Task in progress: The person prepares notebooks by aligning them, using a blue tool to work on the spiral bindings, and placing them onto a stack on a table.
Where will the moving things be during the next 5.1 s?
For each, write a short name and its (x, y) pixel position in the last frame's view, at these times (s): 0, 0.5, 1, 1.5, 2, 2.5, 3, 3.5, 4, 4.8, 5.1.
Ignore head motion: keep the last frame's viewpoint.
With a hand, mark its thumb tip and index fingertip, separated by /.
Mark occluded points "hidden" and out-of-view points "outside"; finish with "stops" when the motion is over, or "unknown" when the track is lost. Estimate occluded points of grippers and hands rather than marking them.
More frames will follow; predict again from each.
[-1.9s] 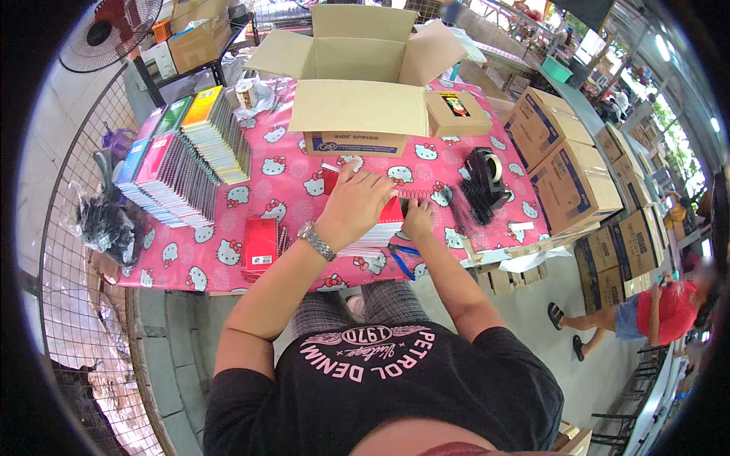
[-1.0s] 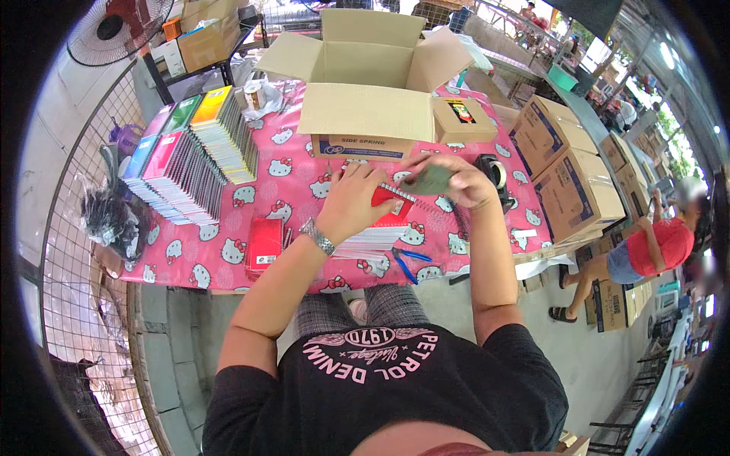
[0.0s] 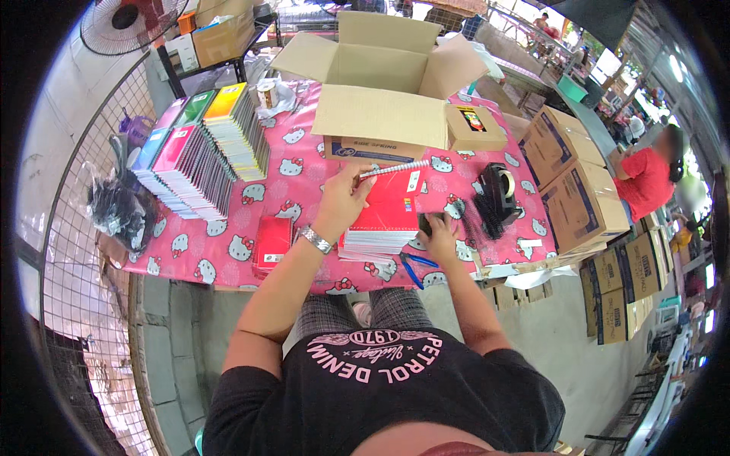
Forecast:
blue-handled pliers: (412, 264) (441, 222) (393, 211) (416, 254) (425, 260) stops
dark green rubber pad: (428, 223) (437, 222) (437, 222) (437, 222) (437, 222) (437, 222) (437, 222) (437, 222) (437, 222) (446, 188) (416, 187)
red notebook: (392, 185) (400, 187) (399, 184) (277, 234) stops
red notebook: (386, 214) (386, 214) (386, 214) (386, 214) (386, 214) (398, 212) (398, 208) (395, 210) (405, 209) (400, 209) (393, 209)
black spiral coil: (395, 169) (404, 171) (400, 172) (260, 227) hidden hidden hidden hidden hidden hidden hidden
black spiral coil: hidden hidden hidden hidden (471, 220) (450, 201) (443, 208) (446, 209) (453, 225) (433, 219) (423, 209)
left hand: (378, 180)/(372, 172) (377, 181)/(373, 174) (368, 187)/(374, 180) (262, 238)/(253, 233) (361, 225)/(361, 209) (393, 210)/(396, 202) (408, 203)/(402, 193) (417, 210)/(418, 193) (421, 212)/(421, 199) (400, 208)/(388, 186) (383, 200)/(375, 182)
right hand: (415, 234)/(428, 217) (428, 230)/(442, 210) (387, 221)/(390, 202) (417, 255)/(425, 246) (474, 225)/(476, 218) (447, 205)/(444, 191) (438, 215)/(431, 199) (439, 213)/(435, 195) (436, 201)/(446, 192) (445, 195)/(418, 179) (426, 196)/(404, 178)

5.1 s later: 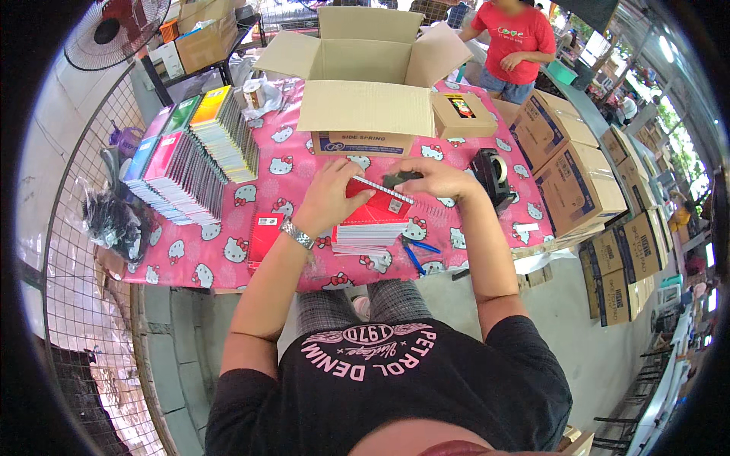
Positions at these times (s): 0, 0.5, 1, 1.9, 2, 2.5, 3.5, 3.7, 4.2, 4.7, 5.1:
blue-handled pliers: (413, 250) (413, 250) (413, 250) (374, 217) (407, 204) (411, 258) stops
dark green rubber pad: (399, 179) (406, 170) (423, 211) (423, 211) (423, 211) (423, 211) (423, 211) (423, 211) (423, 211) (423, 211) (427, 179)
red notebook: (376, 203) (380, 205) (377, 181) (377, 177) (345, 170) (270, 246) (270, 240) stops
black spiral coil: (408, 201) (401, 198) (380, 166) (381, 166) (347, 165) hidden hidden hidden hidden hidden hidden
black spiral coil: hidden hidden hidden hidden hidden (453, 202) (432, 200) (431, 193) (431, 203) (420, 221) (425, 218)
left hand: (368, 195)/(358, 178) (373, 194)/(366, 180) (354, 180)/(351, 171) (350, 187)/(351, 175) (318, 181)/(317, 169) (279, 223)/(281, 208) (376, 200)/(379, 191) (382, 197)/(383, 186) (396, 207)/(395, 194) (400, 211)/(398, 200) (391, 210)/(378, 193)
right hand: (410, 187)/(387, 171) (405, 179)/(383, 163) (405, 240)/(420, 223) (375, 209)/(366, 203) (397, 212)/(402, 191) (441, 218)/(452, 209) (423, 204)/(417, 191) (418, 201)/(413, 187) (417, 206)/(410, 190) (426, 182)/(422, 180) (422, 185)/(417, 177)

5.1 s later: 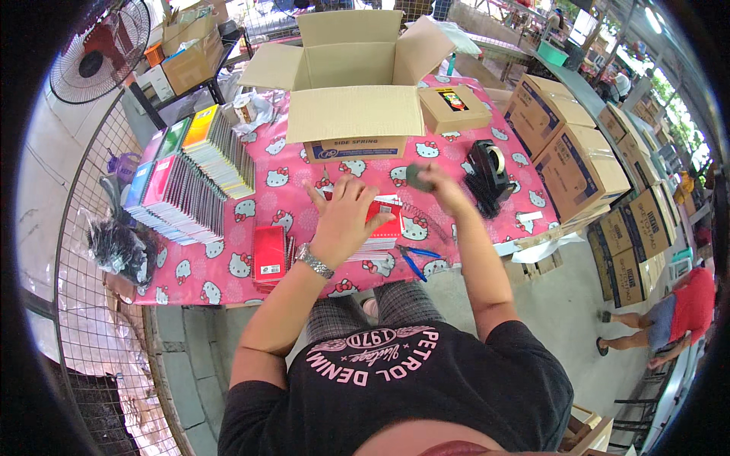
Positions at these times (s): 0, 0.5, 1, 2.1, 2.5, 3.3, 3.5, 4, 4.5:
blue-handled pliers: (413, 258) (413, 258) (413, 258) (413, 258) (431, 234) (418, 214) (407, 253) (419, 256) (419, 256)
dark green rubber pad: (419, 178) (424, 183) (380, 192) (417, 210) stops
red notebook: (368, 211) (377, 212) (372, 216) (374, 191) (376, 193) (296, 197) (263, 253) stops
black spiral coil: (422, 217) (418, 205) (407, 206) (387, 175) (381, 177) (281, 188) (247, 249) hidden hidden
black spiral coil: hidden hidden hidden hidden hidden hidden hidden (463, 198) (427, 188)
left hand: (386, 211)/(372, 196) (377, 207)/(365, 189) (369, 209)/(354, 192) (353, 189)/(349, 182) (355, 187)/(353, 182) (280, 218)/(277, 212) (251, 263)/(243, 258) (375, 238)/(378, 223) (389, 203)/(381, 193)
right hand: (418, 183)/(413, 174) (418, 186)/(398, 180) (408, 190)/(383, 184) (413, 220)/(421, 207) (422, 237)/(432, 219) (416, 221)/(419, 206) (416, 252)/(422, 241) (461, 203)/(467, 203) (430, 197)/(422, 182)

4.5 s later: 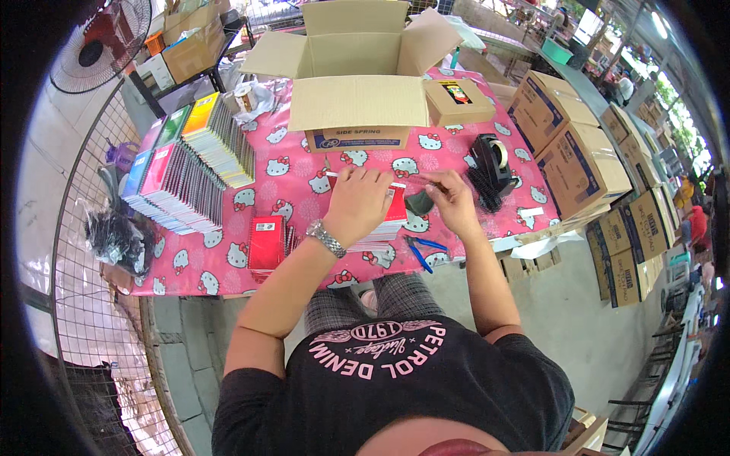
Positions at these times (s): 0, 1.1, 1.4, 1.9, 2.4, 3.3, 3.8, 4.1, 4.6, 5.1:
blue-handled pliers: (419, 249) (419, 249) (419, 249) (419, 249) (419, 249) (419, 249) (419, 249) (425, 247) (364, 206) (431, 211)
dark green rubber pad: (419, 202) (419, 202) (419, 202) (422, 200) (435, 175) (402, 167) (422, 202) stops
red notebook: (371, 198) (371, 198) (371, 197) (380, 196) (379, 198) (378, 199) (378, 182) (380, 180) (381, 177) (290, 202)
black spiral coil: (429, 180) (423, 191) (423, 192) (434, 195) (422, 204) (403, 188) (393, 164) (381, 162) (381, 164) (290, 200)
left hand: (391, 194)/(383, 185) (405, 197)/(389, 186) (401, 196)/(398, 180) (401, 195)/(396, 186) (400, 206)/(384, 188) (374, 188)/(359, 173) (360, 175)/(355, 170) (358, 175)/(354, 169) (350, 184)/(353, 168) (266, 196)/(274, 186)
right hand: (431, 189)/(424, 174) (424, 198)/(412, 185) (421, 198)/(416, 174) (417, 198)/(427, 188) (440, 181)/(412, 173) (404, 181)/(387, 171) (411, 218)/(425, 200) (420, 254)/(429, 233) (369, 218)/(375, 184) (424, 223)/(427, 201)

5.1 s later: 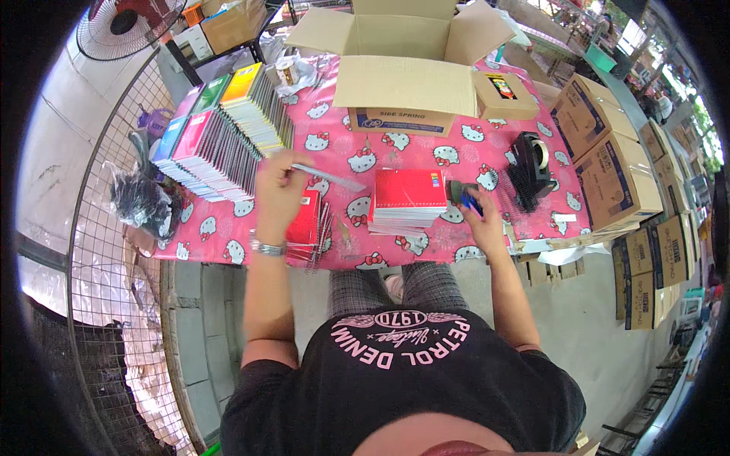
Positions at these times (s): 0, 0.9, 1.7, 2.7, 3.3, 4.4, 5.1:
blue-handled pliers: (470, 202) (452, 237) stops
dark green rubber pad: (456, 190) (456, 190) (456, 190) (456, 190) (472, 168) (444, 155) (458, 161)
red notebook: (327, 178) (299, 218) stops
red notebook: (409, 188) (411, 188) (419, 189) (413, 184) (419, 187) (417, 183) (426, 176)
black spiral coil: hidden (515, 177) (468, 181) (467, 189) (460, 198) (443, 178) (446, 169)
left hand: (303, 170)/(312, 160) (411, 213)/(414, 200) (430, 179)/(421, 170) (440, 188)/(439, 174) (432, 190)/(417, 169) (412, 176)/(405, 157) (405, 163)/(404, 153)
right hand: (459, 213)/(465, 192) (509, 184)/(511, 180) (459, 183)/(456, 173) (455, 181)/(454, 163) (471, 169)/(447, 156) (460, 161)/(432, 149) (441, 180)/(440, 165)

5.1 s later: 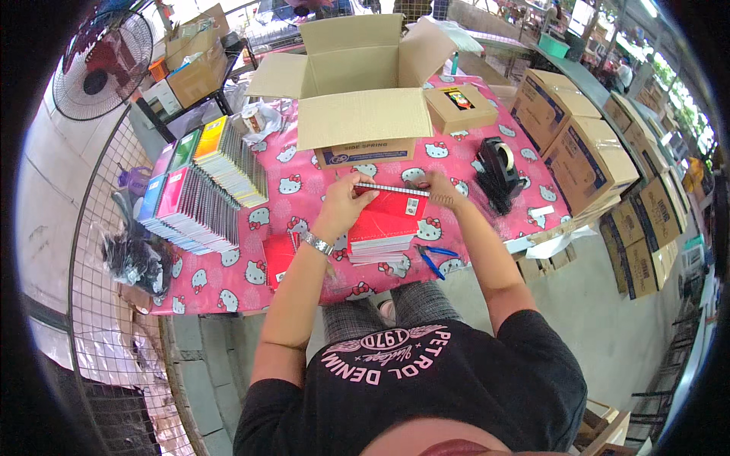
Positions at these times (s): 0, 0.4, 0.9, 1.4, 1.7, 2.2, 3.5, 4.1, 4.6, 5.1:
blue-handled pliers: (429, 255) (427, 260) (372, 226) (430, 225) (436, 253) stops
dark green rubber pad: (421, 182) (432, 214) (432, 214) (432, 214) (432, 214) (432, 214) hidden (428, 189) (414, 194) (394, 192)
red notebook: (391, 203) (387, 194) (386, 195) (286, 218) (274, 262) stops
black spiral coil: (411, 193) (390, 176) (388, 182) (265, 211) hidden hidden hidden hidden hidden hidden
black spiral coil: hidden hidden hidden hidden hidden (460, 197) (417, 212) (432, 218) (429, 212) (407, 205)
left hand: (371, 195)/(369, 185) (361, 190)/(358, 187) (358, 202)/(359, 190) (271, 239)/(263, 234) (265, 275)/(256, 270) (379, 240)/(382, 228) (396, 211)/(394, 198) (394, 218)/(380, 199) (390, 215)/(378, 198) (372, 209)/(362, 197)
right hand: (410, 203)/(407, 189) (431, 268)/(441, 244) (379, 239)/(384, 205) (424, 246)/(431, 217) (445, 232)/(450, 221) (454, 202)/(452, 192) (411, 194)/(411, 181) (433, 175)/(417, 181) (424, 197)/(419, 193) (403, 198)/(395, 193)

